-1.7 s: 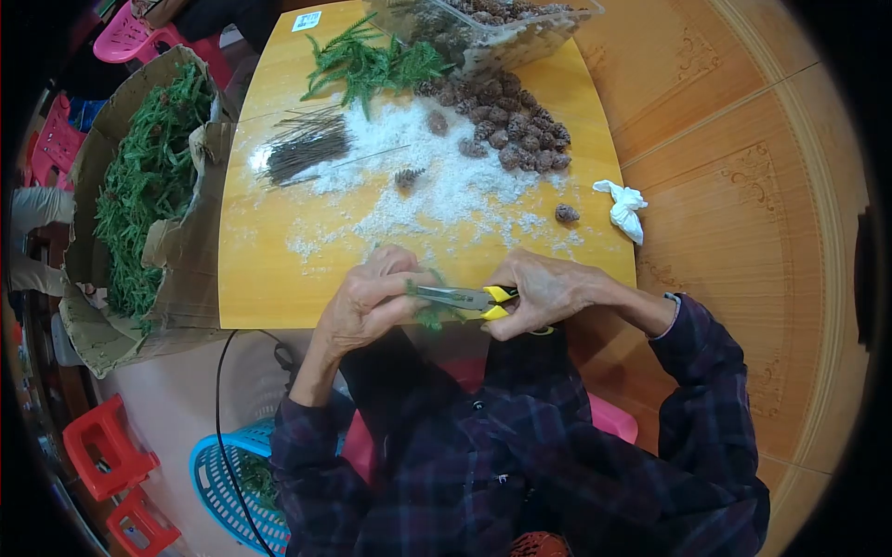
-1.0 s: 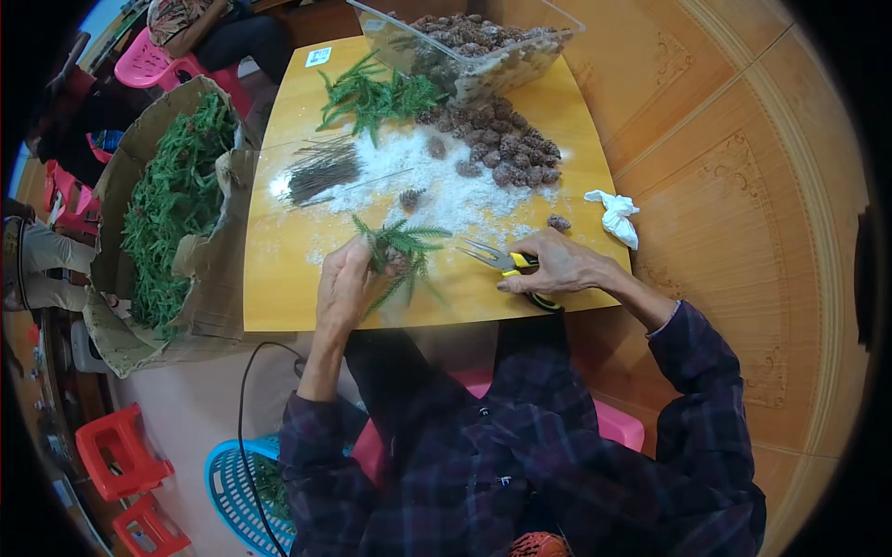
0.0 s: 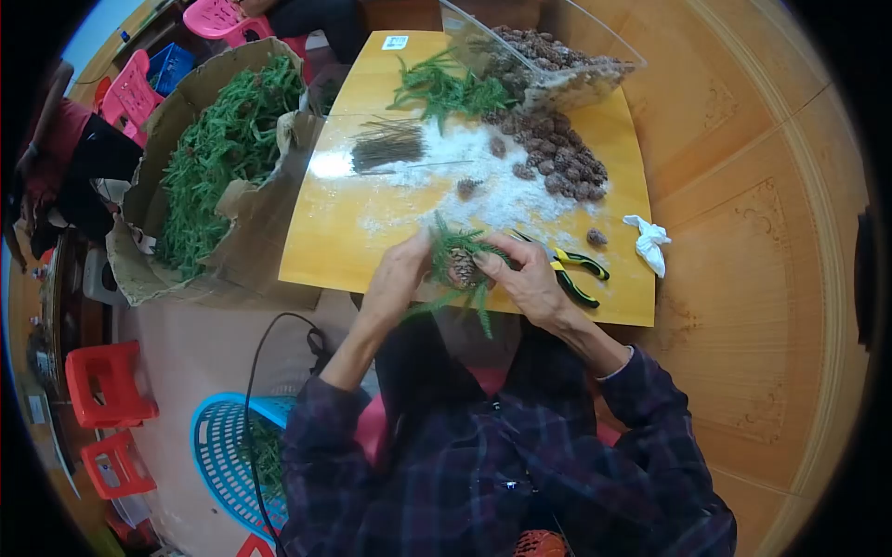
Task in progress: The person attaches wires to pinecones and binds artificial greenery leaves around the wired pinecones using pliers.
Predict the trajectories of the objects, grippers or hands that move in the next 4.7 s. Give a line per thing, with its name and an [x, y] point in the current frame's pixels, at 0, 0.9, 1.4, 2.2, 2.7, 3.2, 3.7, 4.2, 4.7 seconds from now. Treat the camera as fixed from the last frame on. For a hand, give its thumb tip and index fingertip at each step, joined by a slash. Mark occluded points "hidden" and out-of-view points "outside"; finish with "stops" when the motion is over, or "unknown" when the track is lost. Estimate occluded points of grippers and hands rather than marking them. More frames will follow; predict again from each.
pinecone and greenery decoration: [460, 265] [446, 294] [420, 285] hidden hidden hidden hidden hidden hidden
left hand: [443, 253]/[453, 240] [423, 305]/[427, 270] [402, 293]/[404, 270] [221, 217]/[227, 207] [422, 123]/[421, 125] [417, 100]/[422, 90] [378, 146]/[377, 143] [407, 143]/[411, 131] [448, 149]/[448, 144]
right hand: [478, 259]/[469, 249] [451, 292]/[453, 271] [441, 297]/[450, 258] [472, 331]/[464, 323] [465, 354]/[461, 349] [478, 338]/[474, 337] [476, 340]/[472, 340] [475, 342]/[470, 344] [487, 342]/[481, 341]

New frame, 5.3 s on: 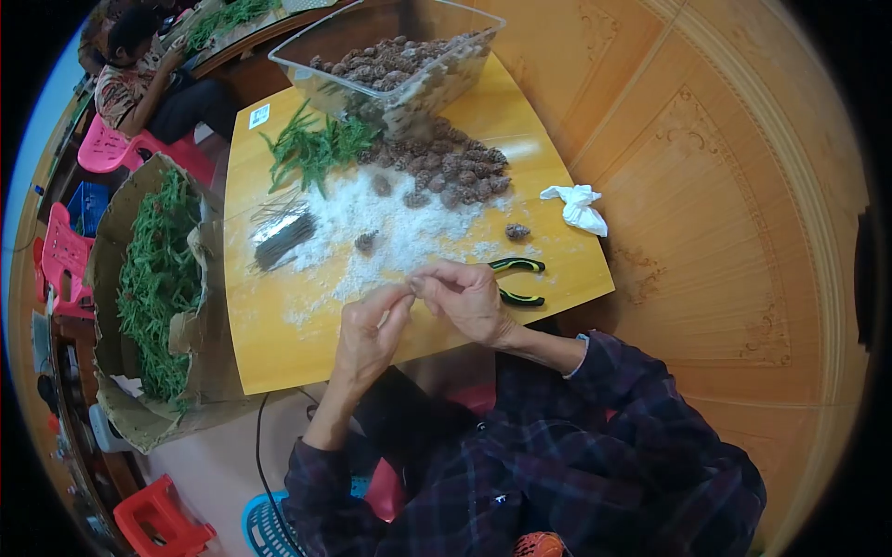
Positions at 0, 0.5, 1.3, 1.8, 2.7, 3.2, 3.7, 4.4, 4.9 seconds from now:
thin brown wire: [415, 285] [465, 255] [439, 287] [426, 305] [431, 316] [431, 318] [435, 326] [414, 294] [422, 304]
small frosted pinecone: [381, 185] [381, 185] [395, 256] [407, 297] [416, 311] [416, 317] [422, 320] [418, 300] [416, 304]
left hand: [408, 304]/[408, 295] [405, 260]/[407, 257] [381, 247]/[396, 235] [401, 308]/[405, 280] [412, 326]/[414, 299] [410, 332]/[415, 303] [415, 334]/[422, 307] [410, 306]/[412, 282] [411, 305]/[410, 287]
right hand: [419, 283]/[410, 281] [457, 264]/[441, 273] [455, 314]/[439, 307] [434, 313]/[425, 310] [445, 323]/[437, 318] [442, 326]/[438, 325] [447, 329]/[443, 326] [434, 315]/[429, 309] [429, 315]/[419, 328]

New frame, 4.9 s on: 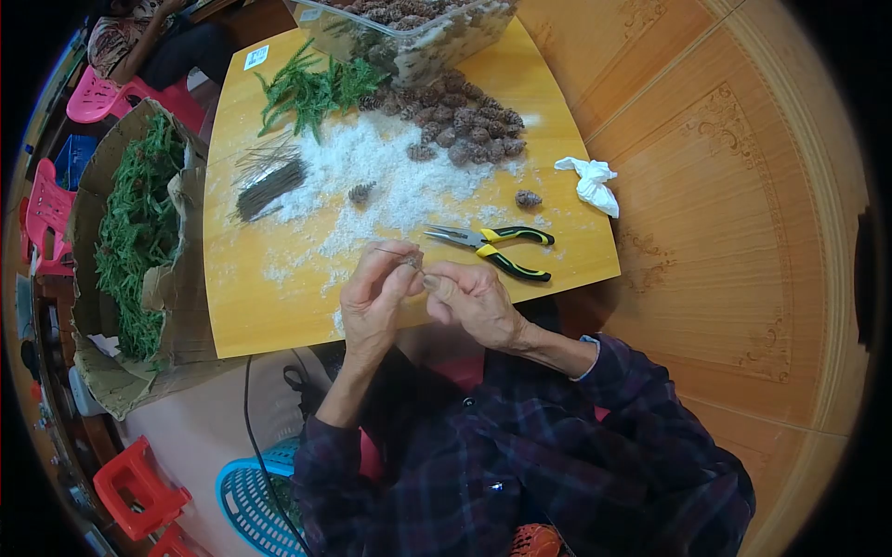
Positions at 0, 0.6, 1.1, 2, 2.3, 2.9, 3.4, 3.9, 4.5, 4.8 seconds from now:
thin brown wire: [421, 269] [401, 256] [418, 270] [409, 247] [412, 251] [407, 248] [402, 261] [409, 276] [387, 260] [395, 259]
small frosted pinecone: [413, 267] [412, 273] [419, 287] [414, 272] [417, 275] [411, 277] [409, 292] [419, 305] [412, 286] [409, 283]
left hand: [409, 269]/[410, 248] [406, 273]/[416, 266] [413, 294]/[429, 280] [407, 272]/[425, 263] [411, 279]/[429, 262] [396, 273]/[427, 271] [403, 294]/[429, 295] [413, 316]/[430, 319] [401, 293]/[423, 282] [398, 286]/[422, 274]
right hand: [428, 281]/[415, 296] [436, 292]/[423, 228] [413, 294]/[393, 227] [422, 240]/[416, 232] [418, 263]/[424, 261] [421, 270]/[416, 265] [416, 271]/[414, 269] [428, 290]/[425, 290] [413, 284]/[403, 278] [418, 271]/[412, 266]

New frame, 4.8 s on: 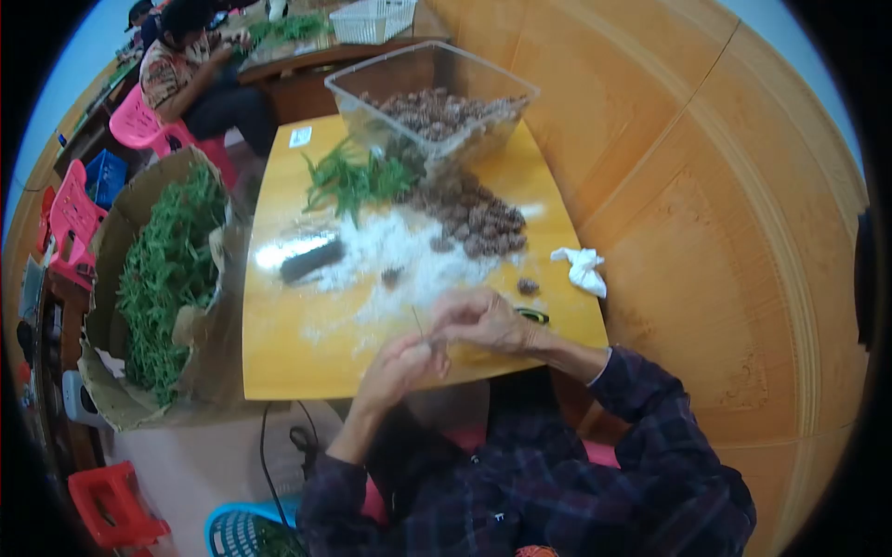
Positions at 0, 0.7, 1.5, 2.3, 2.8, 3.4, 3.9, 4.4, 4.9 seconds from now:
thin brown wire: [421, 327] [419, 329] [417, 321] [436, 318] [440, 318] [428, 318] [439, 332] [445, 336] [439, 327]
left hand: [423, 349]/[441, 342] [413, 332]/[444, 329] [419, 332]/[437, 341] [447, 346]/[445, 333] [443, 341]/[444, 343] [430, 337]/[431, 329] [429, 352]/[428, 341] [433, 338]/[443, 342] [430, 334]/[437, 327]
right hand: [440, 337]/[435, 333] [445, 344]/[434, 341] [425, 329]/[439, 327] [439, 317]/[453, 323] [437, 318]/[458, 322] [440, 321]/[457, 326] [447, 345]/[432, 319] [453, 347]/[449, 325] [442, 346]/[453, 328]

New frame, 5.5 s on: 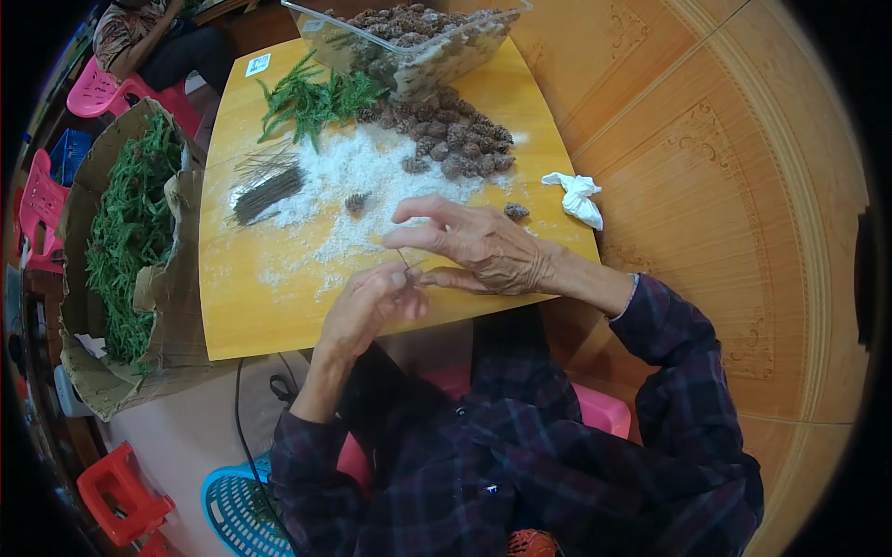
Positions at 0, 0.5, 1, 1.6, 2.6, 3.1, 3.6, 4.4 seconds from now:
thin brown wire: [407, 263] [421, 264] [419, 257] [425, 259] [423, 259] [414, 244] [418, 247] [416, 235]
small frosted pinecone: [408, 280] [420, 276] [410, 280] [417, 283] [414, 271] [417, 266] [430, 265] [424, 262]
left hand: [397, 274]/[422, 277] [411, 281]/[424, 274] [399, 275]/[424, 275] [412, 280]/[429, 275] [401, 270]/[422, 263] [410, 269]/[425, 261] [409, 249]/[404, 264] [365, 176]/[356, 174]
right hand: [425, 274]/[405, 246] [419, 275]/[437, 258] [425, 219]/[430, 233] [418, 231]/[424, 226] [433, 256]/[429, 238] [422, 258]/[427, 249] [423, 246]/[432, 251] [414, 231]/[410, 254]

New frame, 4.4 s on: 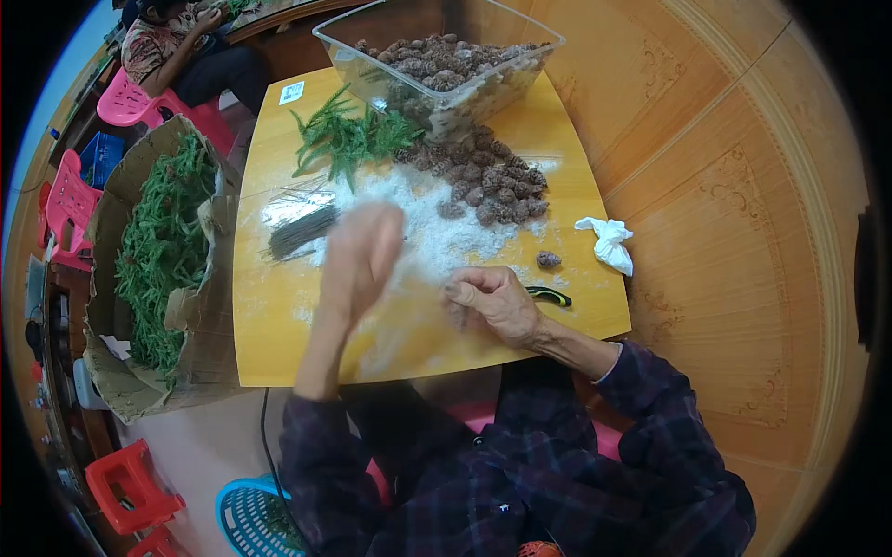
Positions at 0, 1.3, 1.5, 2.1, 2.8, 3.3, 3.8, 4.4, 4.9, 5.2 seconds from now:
thin brown wire: [450, 288] [425, 314] [438, 312] [466, 296] hidden hidden hidden [429, 318] [421, 301] [427, 315]
small frosted pinecone: [457, 315] [449, 344] [453, 343] [473, 322] [449, 355] [450, 352] [451, 350] [454, 346] [435, 330] [430, 336]
green artificial pine sprig: [392, 132] [400, 313] [412, 317] [424, 330] [414, 328] [421, 303] [417, 322] [410, 321] stops
left hand: [401, 229]/[392, 227] [377, 305]/[383, 295] [378, 314]/[381, 295] [394, 339]/[396, 318] [396, 332]/[399, 309] [412, 317]/[407, 309] [402, 320]/[410, 307] [396, 311]/[398, 296] [402, 312]/[414, 312] [397, 308]/[413, 303]
right hand: [448, 286]/[443, 306] [442, 317]/[430, 331] [455, 307]/[442, 324] [485, 291]/[464, 313] [445, 343]/[437, 350] [432, 360]/[423, 347] [438, 323]/[430, 336] [452, 318]/[438, 328] [442, 305]/[441, 302] [439, 317]/[444, 314]

